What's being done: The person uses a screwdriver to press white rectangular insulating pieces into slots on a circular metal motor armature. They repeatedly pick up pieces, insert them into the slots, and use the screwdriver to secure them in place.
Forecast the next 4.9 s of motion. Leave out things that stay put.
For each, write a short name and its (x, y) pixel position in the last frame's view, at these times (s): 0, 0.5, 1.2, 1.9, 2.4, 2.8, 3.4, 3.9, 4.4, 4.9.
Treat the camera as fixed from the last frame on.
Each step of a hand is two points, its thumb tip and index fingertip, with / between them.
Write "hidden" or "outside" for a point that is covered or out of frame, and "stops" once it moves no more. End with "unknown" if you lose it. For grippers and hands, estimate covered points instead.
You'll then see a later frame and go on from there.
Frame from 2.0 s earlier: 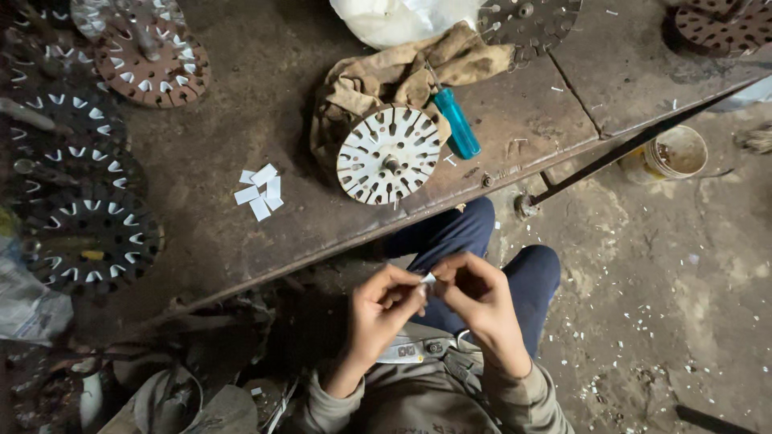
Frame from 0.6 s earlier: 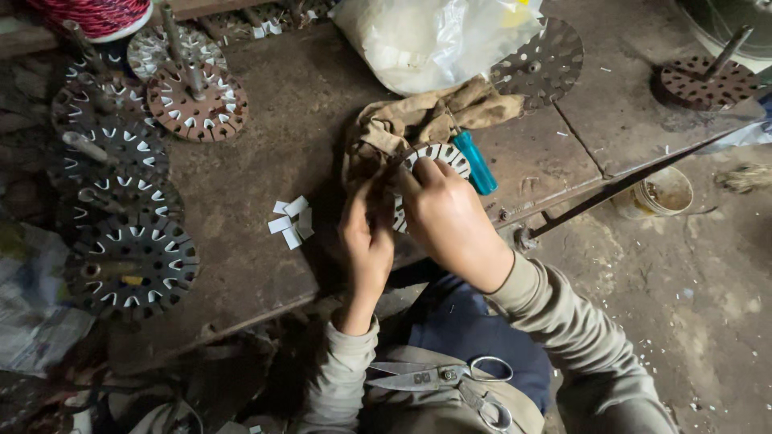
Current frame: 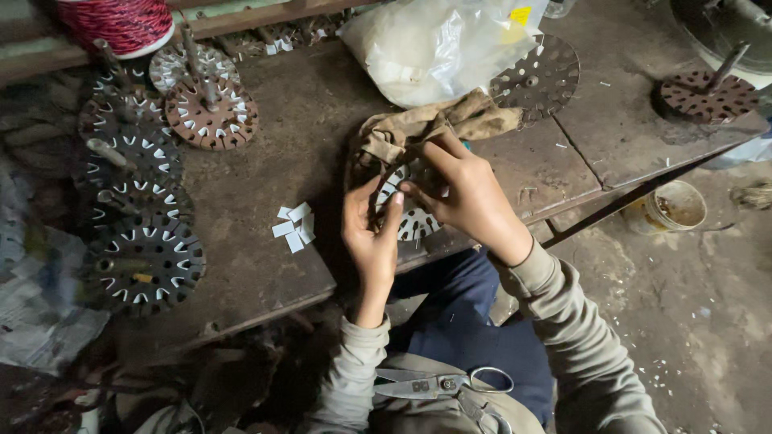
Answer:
large metal scissors: (444, 385) (444, 385) (504, 371) (375, 308) (378, 317) (380, 324) (503, 397) (461, 384) stops
small white insulating piece: hidden hidden (318, 220) (342, 285) (348, 287) (355, 290) (378, 301) (488, 320) (490, 321) (472, 271)
left hand: (398, 197)/(380, 181) (336, 226)/(324, 214) (322, 228)/(316, 210) (348, 289)/(343, 277) (351, 291)/(347, 285) (354, 293)/(350, 286) (396, 297)/(392, 289) (468, 329)/(469, 315) (466, 323)/(455, 321) (416, 179)/(411, 170)
right hand: (406, 188)/(416, 153) (490, 375)/(493, 350) (511, 385)/(494, 360) (371, 368)/(378, 333) (361, 343)/(382, 324) (375, 337)/(391, 334) (520, 429)/(507, 388) (511, 331)/(511, 324) (514, 331)/(515, 319) (465, 210)/(475, 210)

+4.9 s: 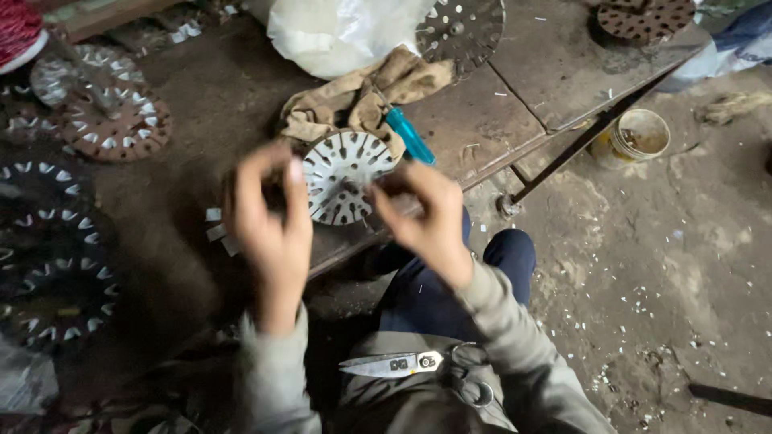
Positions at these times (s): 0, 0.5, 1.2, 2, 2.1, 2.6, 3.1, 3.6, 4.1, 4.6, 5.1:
slotted metal armature with silver face and shaft: (345, 177) (362, 208) (361, 222) (379, 253) (378, 252) (360, 203) (384, 186) (403, 196) (374, 176) (381, 188) (385, 189)
screwdriver with teal handle: (407, 131) (407, 131) (407, 131) (407, 131) (407, 131) (407, 131) (407, 131) (407, 131) (409, 128) (424, 224) (425, 222)
small white insulating piece: (401, 255) (355, 197) (355, 225) hidden hidden hidden hidden hidden hidden hidden hidden
left hand: (302, 173)/(297, 163) (345, 195)/(351, 179) (347, 231)/(335, 209) (366, 267)/(354, 233) (367, 264)/(352, 231) (339, 211)/(321, 194) (378, 198)/(354, 185) (396, 194)/(381, 175) (353, 174)/(341, 161) (361, 188)/(351, 174) (363, 188)/(353, 175)
right hand: (372, 194)/(382, 192) (366, 207)/(378, 189) (368, 232)/(381, 192) (397, 253)/(411, 226) (395, 251)/(410, 225) (372, 187)/(381, 168) (400, 164)/(402, 130) (406, 155)/(414, 135) (412, 143)/(422, 126) (414, 228)/(424, 201) (404, 228)/(418, 195)

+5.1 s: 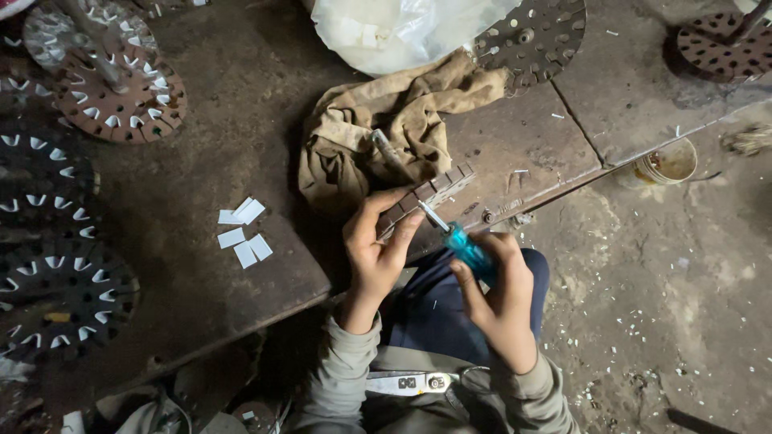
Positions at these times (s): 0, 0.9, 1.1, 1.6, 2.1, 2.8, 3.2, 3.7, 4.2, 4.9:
slotted metal armature with silver face and shaft: (423, 200) (423, 198) (425, 197) (426, 198) (427, 196) (427, 192) (424, 198) (425, 198) (428, 196) (410, 221)
screwdriver with teal handle: (466, 250) (456, 240) (449, 243) (455, 243) (453, 242) (447, 244) (463, 247) (452, 243) (451, 244) (478, 290)
left hand: (415, 212)/(404, 193) (417, 208)/(407, 190) (416, 208)/(408, 188) (419, 208)/(410, 188) (418, 204)/(409, 184) (414, 207)/(407, 185) (422, 211)/(414, 189) (420, 212)/(410, 189) (420, 213)/(411, 190) (405, 241)/(375, 213)
right hand: (451, 262)/(477, 233) (449, 243)/(464, 211) (439, 244)/(457, 211) (443, 241)/(463, 210) (441, 243)/(460, 218) (434, 256)/(452, 229) (445, 250)/(470, 216) (439, 244)/(459, 216) (439, 244)/(459, 215) (460, 291)/(482, 263)

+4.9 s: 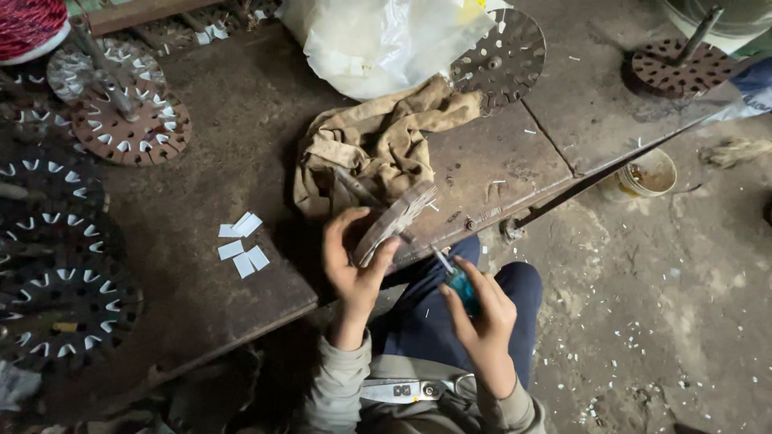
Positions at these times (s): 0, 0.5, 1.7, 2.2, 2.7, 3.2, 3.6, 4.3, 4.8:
slotted metal armature with silver face and shaft: (394, 222) (376, 237) (371, 228) stops
screwdriver with teal handle: (458, 283) (452, 290) (401, 264) (412, 263) stops
left hand: (390, 240)/(364, 216) (367, 262)/(345, 243) (367, 248)/(353, 231) stops
right hand: (443, 286)/(461, 258) (437, 290)/(452, 262) (391, 271)/(398, 235) (404, 269)/(408, 234) (399, 268)/(403, 233) (404, 269)/(409, 235) (402, 271)/(408, 237) (401, 269)/(406, 235) (401, 274)/(410, 241)

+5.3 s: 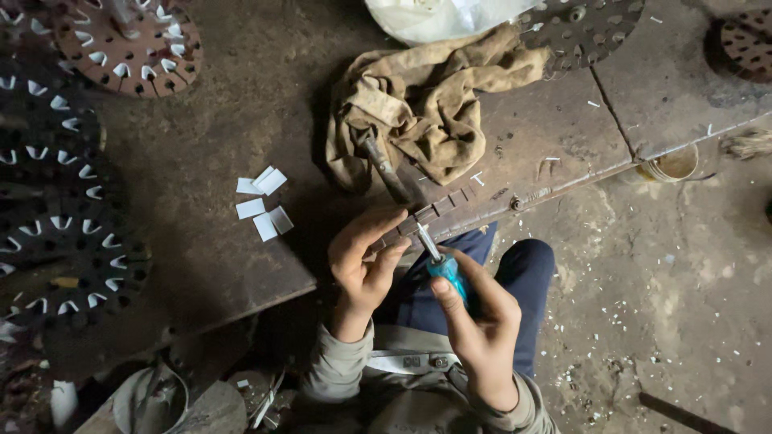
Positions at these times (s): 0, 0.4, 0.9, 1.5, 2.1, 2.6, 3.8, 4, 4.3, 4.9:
slotted metal armature with silver face and shaft: (422, 216) (415, 216) (412, 217) (414, 218) (412, 218) (409, 219) (406, 209) stops
screwdriver with teal handle: (445, 272) (452, 275) (443, 271) (451, 272) (445, 274) (437, 273) (448, 262) (448, 249) (441, 254) (434, 253)
left hand: (405, 237)/(397, 214) (400, 239)/(393, 216) (400, 237)/(391, 213) (400, 239)/(392, 216) (396, 237)/(387, 215) (393, 235)/(385, 211) (389, 203)/(369, 175) (390, 203)/(371, 178) (388, 205)/(369, 179) (383, 205)/(367, 176)
right hand: (436, 281)/(446, 254) (438, 279)/(464, 247) (427, 273)/(453, 242) (439, 279)/(463, 243) (433, 281)/(457, 248) (429, 282)/(444, 258) (425, 285)/(458, 239) (440, 269)/(464, 231) (434, 273)/(456, 234) (424, 272)/(448, 234)

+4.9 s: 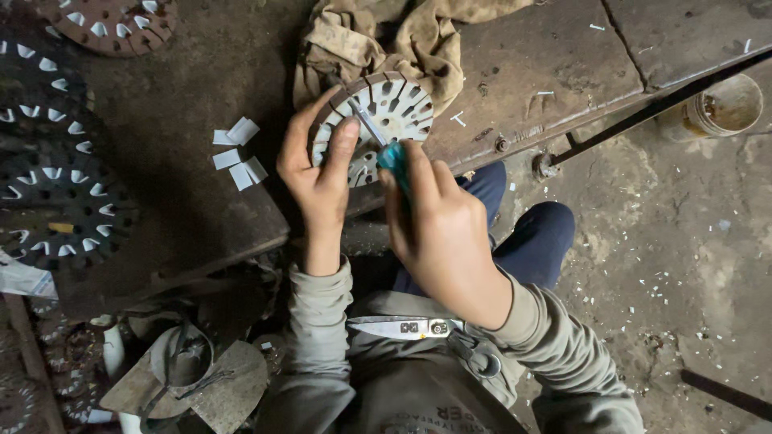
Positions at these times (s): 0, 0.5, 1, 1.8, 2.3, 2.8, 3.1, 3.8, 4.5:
slotted metal armature with silver face and shaft: (373, 128) (374, 125) (371, 127) (379, 132) (383, 128) (391, 128) (388, 127) (386, 133) (385, 139)
screwdriver with teal handle: (394, 160) (398, 156) (393, 167) (414, 183) (420, 184) (418, 188) (432, 179) (426, 191) (423, 197)
left hand: (348, 122)/(330, 95) (349, 122)/(333, 94) (351, 124)/(336, 97) (375, 140)/(359, 113) (378, 137)/(365, 109) (382, 137)/(367, 111) (385, 144)/(371, 118) (381, 146)/(368, 122) (381, 154)/(366, 130)
right hand: (387, 182)/(407, 140) (390, 173)/(410, 131) (389, 174)/(397, 153) (408, 194)/(424, 161) (418, 192)/(429, 163) (422, 196)/(423, 173) (428, 193)/(442, 153) (425, 201)/(437, 172) (427, 203)/(434, 177)

